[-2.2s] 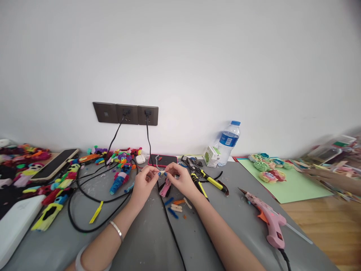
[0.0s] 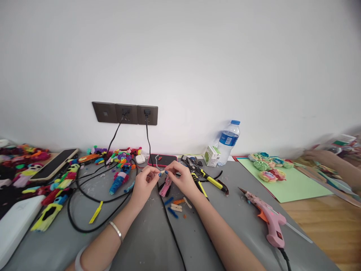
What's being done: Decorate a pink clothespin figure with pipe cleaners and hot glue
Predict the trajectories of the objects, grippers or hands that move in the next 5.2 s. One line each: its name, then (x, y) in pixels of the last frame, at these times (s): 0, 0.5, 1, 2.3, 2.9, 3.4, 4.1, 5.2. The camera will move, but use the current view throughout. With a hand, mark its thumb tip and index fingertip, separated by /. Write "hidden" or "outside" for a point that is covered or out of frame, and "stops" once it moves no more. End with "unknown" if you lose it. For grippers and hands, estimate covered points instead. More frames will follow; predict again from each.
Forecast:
small cream pipe cleaner piece: (163, 172) (164, 172) (165, 174) (164, 173) (165, 176) (161, 171) (159, 170) (155, 168)
yellow and black pliers: (198, 173) (198, 173) (198, 173) (198, 173) (198, 173) (196, 173) (186, 167) (176, 176)
left hand: (158, 174)/(159, 175) (159, 175)/(160, 176) (163, 178)/(163, 180) (159, 175)/(161, 176) (160, 176)/(160, 179) (156, 172)/(156, 174) (156, 170)/(156, 171) (155, 169)/(154, 170)
right hand: (168, 171)/(165, 172) (170, 172)/(168, 174) (171, 173)/(171, 176) (166, 172)/(165, 174) (166, 174)/(165, 175) (191, 179)/(200, 172) (185, 175)/(180, 167) (178, 183)/(172, 178)

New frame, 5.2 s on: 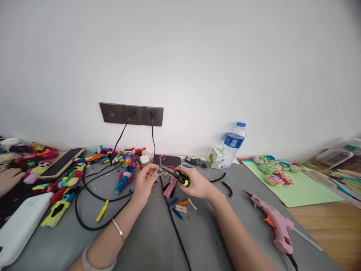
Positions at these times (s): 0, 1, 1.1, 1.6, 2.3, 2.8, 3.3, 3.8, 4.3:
right hand: (182, 184)/(177, 179) (180, 184)/(175, 177) (180, 185)/(174, 177) (179, 185)/(173, 178) (178, 186)/(172, 179) (178, 183)/(173, 176) (176, 182)/(172, 175) (177, 179)/(173, 170) (175, 186)/(169, 176)

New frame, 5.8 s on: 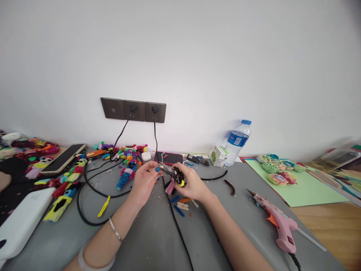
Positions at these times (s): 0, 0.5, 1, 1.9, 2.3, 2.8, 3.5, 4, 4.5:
right hand: (178, 184)/(171, 172) (177, 185)/(170, 174) (177, 184)/(170, 175) (174, 182)/(170, 171) (174, 181)/(171, 172) (174, 180)/(171, 171) (178, 176)/(176, 170) (179, 182)/(172, 173) (178, 183)/(172, 174)

